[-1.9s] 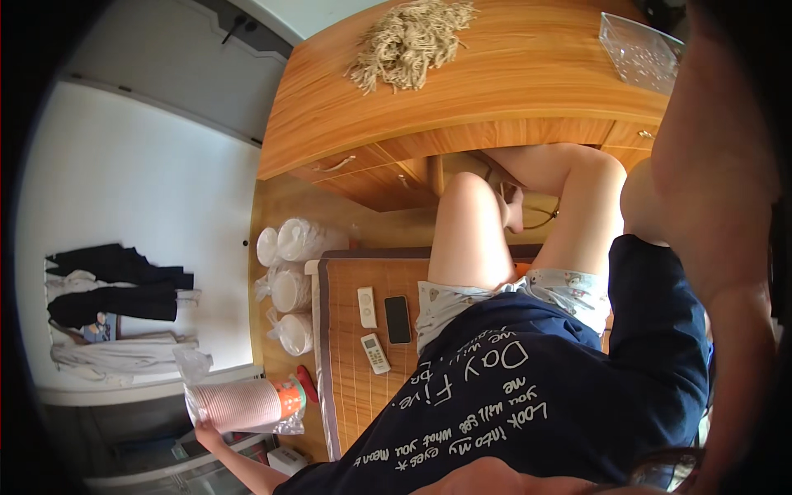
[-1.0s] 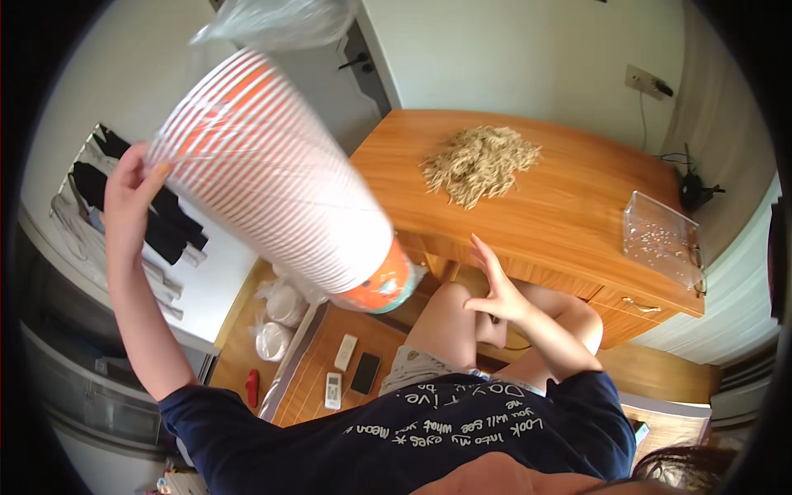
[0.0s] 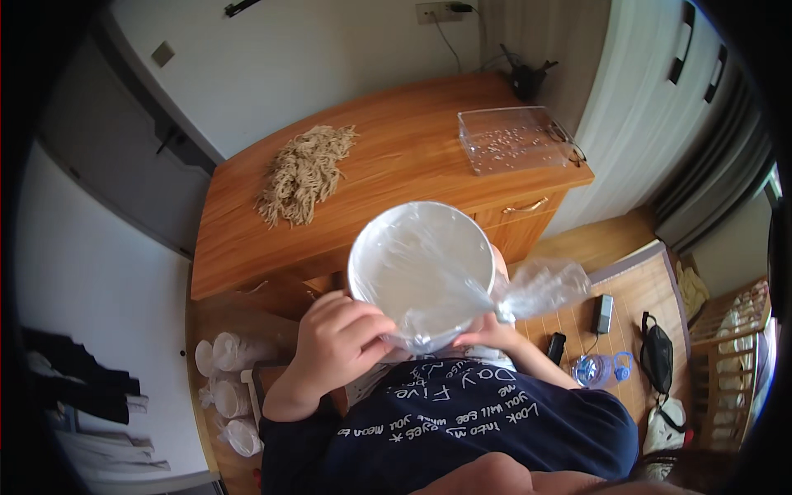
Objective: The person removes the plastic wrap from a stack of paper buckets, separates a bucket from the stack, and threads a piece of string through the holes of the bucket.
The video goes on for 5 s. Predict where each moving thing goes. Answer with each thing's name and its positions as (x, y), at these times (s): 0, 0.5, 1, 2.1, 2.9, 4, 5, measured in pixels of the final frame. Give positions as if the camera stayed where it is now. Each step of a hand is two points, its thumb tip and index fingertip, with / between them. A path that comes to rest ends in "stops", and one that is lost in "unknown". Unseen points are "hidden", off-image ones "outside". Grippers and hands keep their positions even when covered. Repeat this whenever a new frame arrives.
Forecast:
stack of paper buckets: (421, 275) (427, 260) (414, 292) (419, 281) (444, 272) (403, 305) (393, 332)
clear plastic wrap: (452, 285) (460, 233) (473, 304) (487, 310) (520, 308) (412, 272) (409, 282)
left hand: (389, 336)/(388, 327) (416, 302)/(403, 287) (465, 320)/(461, 264) (467, 335)/(457, 329) (495, 334)/(483, 327) (398, 311)/(411, 331) (386, 316)/(394, 302)
right hand: (458, 344)/(462, 292) (545, 235)/(516, 177) (608, 241)/(585, 266) (624, 223)/(605, 258) (652, 232)/(638, 265) (436, 295)/(433, 284) (399, 330)/(397, 320)

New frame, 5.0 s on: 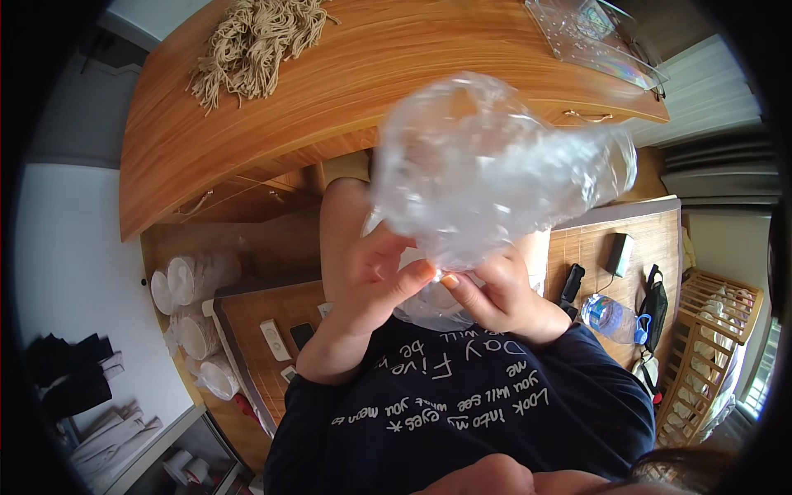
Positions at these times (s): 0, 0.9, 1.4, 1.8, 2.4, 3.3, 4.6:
stack of paper buckets: (433, 295) (428, 295) (428, 292) (430, 294) (434, 280) (438, 249) (435, 218)
clear plastic wrap: (464, 204) (426, 215) (412, 209) (408, 211) (408, 191) (341, 202) (292, 197)
left hand: (426, 271)/(437, 241) (422, 250)/(412, 245) (430, 259)/(413, 242) (430, 271)/(411, 228) (414, 274)/(401, 221) (404, 259)/(438, 290) (319, 230)/(374, 256)
right hand: (439, 284)/(437, 267) (430, 281)/(440, 267) (429, 291)/(442, 261) (433, 280)/(428, 268) (437, 293)/(422, 270) (446, 296)/(409, 298) (380, 294)/(385, 275)

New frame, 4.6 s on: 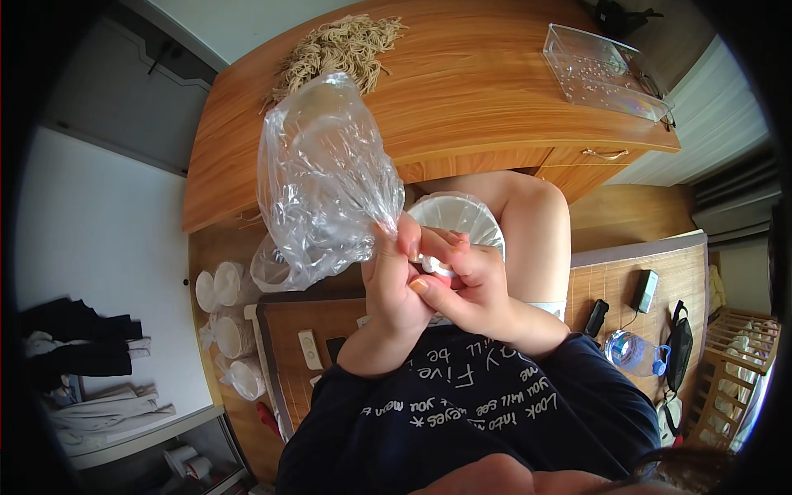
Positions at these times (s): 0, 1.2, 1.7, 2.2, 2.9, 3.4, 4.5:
stack of paper buckets: (455, 229) (451, 211) (450, 210) (460, 225) (447, 244) (465, 279) (432, 247)
clear plastic wrap: (353, 204) (366, 199) (366, 201) (351, 206) (424, 256) (462, 299) (398, 224)
left hand: (370, 228)/(408, 253) (401, 218)/(416, 248) (395, 216)/(411, 254) (354, 212)/(392, 222) (383, 288)/(367, 277) (391, 397)/(379, 391) (322, 261)/(299, 244)
right hand: (410, 285)/(416, 272) (472, 247)/(459, 266) (475, 252)/(460, 271) (440, 253)/(440, 268) (417, 301)/(415, 288) (457, 383)/(466, 368) (426, 256)/(430, 256)

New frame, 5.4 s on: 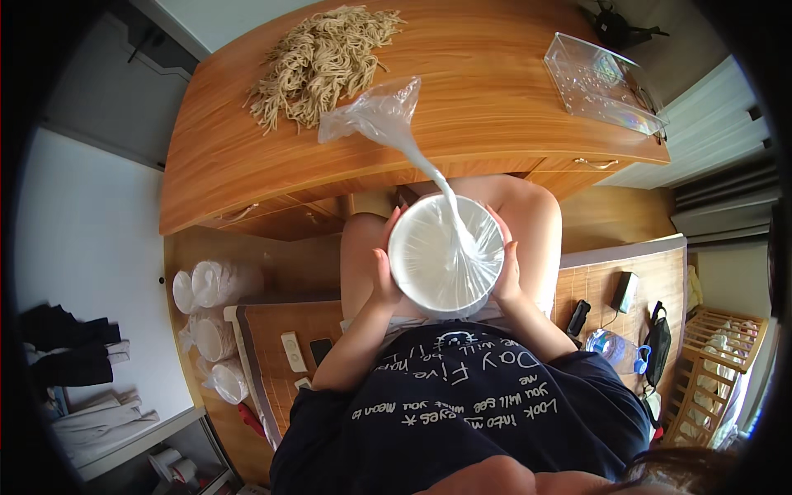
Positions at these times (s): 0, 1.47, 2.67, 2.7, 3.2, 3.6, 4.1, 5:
stack of paper buckets: (445, 254) (436, 245) stops
clear plastic wrap: (445, 229) (466, 261) (444, 262) (441, 262) (435, 241) (438, 244) (432, 239) (434, 301)
left hand: (370, 249)/(400, 211) (406, 270)/(406, 247) (353, 232)/(367, 199) (358, 231)/(375, 198) (376, 235)/(393, 216) (383, 235)/(397, 220) (354, 245)/(374, 205) (380, 245)/(396, 222)
right hand: (511, 240)/(482, 211) (459, 271)/(462, 249) (494, 221)/(488, 186) (490, 222)/(481, 187) (489, 215)/(464, 198) (470, 236)/(465, 215) (497, 226)/(481, 191) (488, 222)/(468, 211)

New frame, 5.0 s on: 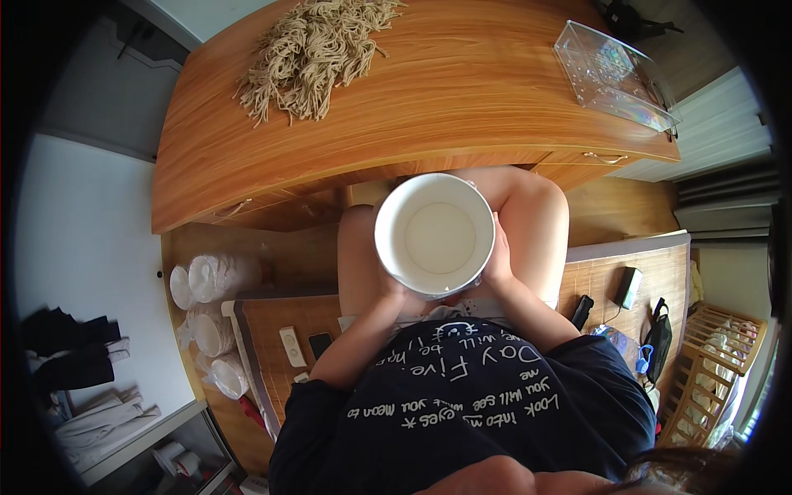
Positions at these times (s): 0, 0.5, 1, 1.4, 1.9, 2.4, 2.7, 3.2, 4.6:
clear plastic wrap: (436, 297) (435, 171) (439, 299) (439, 297) (439, 297) (440, 295) (438, 296) (439, 293) (434, 286)
left hand: (379, 239)/(395, 214) (355, 248)/(370, 205) (405, 249)/(404, 224) (377, 250)/(382, 214) (356, 255)/(367, 199) (385, 243)/(400, 213) (363, 242)/(389, 207) (350, 241)/(367, 197) (405, 218)/(410, 205)
right hand: (493, 214)/(471, 202) (503, 223)/(484, 188) (495, 226)/(472, 208) (503, 214)/(489, 193) (488, 225)/(480, 187) (493, 226)/(474, 199) (492, 220)/(472, 190) (487, 226)/(466, 192) (474, 210)/(459, 209)

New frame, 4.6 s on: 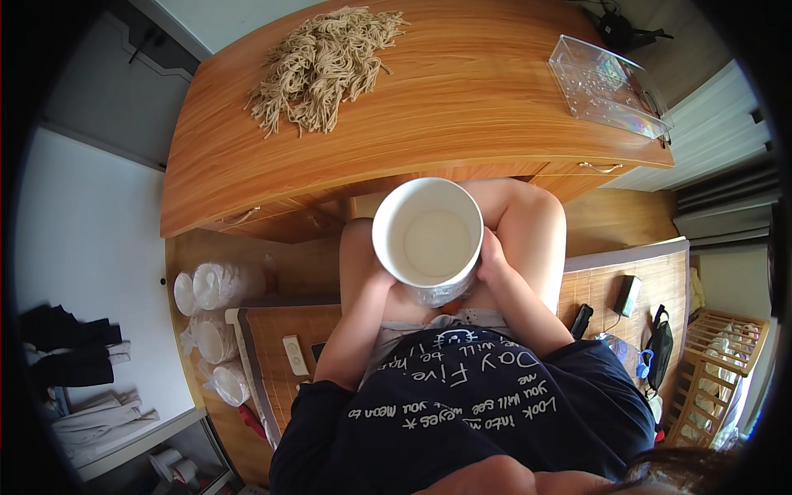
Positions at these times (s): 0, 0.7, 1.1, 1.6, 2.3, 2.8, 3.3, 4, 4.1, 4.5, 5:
stack of paper buckets: (428, 238) (423, 236) (429, 236) (436, 242) (384, 297) (310, 359) (320, 379) (342, 357) (345, 356) (290, 364) (104, 288)
clear plastic wrap: (436, 296) (437, 292) (437, 294) (442, 302) (441, 243) (318, 269) (316, 287) (340, 269) (341, 269) (329, 285) (161, 261)
left hand: (408, 229)/(413, 216) (418, 223)/(417, 211) (413, 228)/(414, 211) (424, 239)/(423, 218) (373, 291)/(364, 258) (277, 320)/(272, 277) (243, 353)/(230, 297) (258, 294)/(230, 272) (258, 292)/(229, 269) (249, 278)/(221, 249) (214, 271)/(184, 239)
right hand: (475, 222)/(461, 222) (474, 223)/(457, 220) (472, 219)/(453, 220) (475, 224)/(455, 226) (463, 262)/(441, 225) (362, 287)/(337, 254) (388, 321)/(352, 274) (408, 307)/(387, 251) (397, 310)/(381, 249) (368, 327)/(351, 250) (241, 319)/(203, 173)

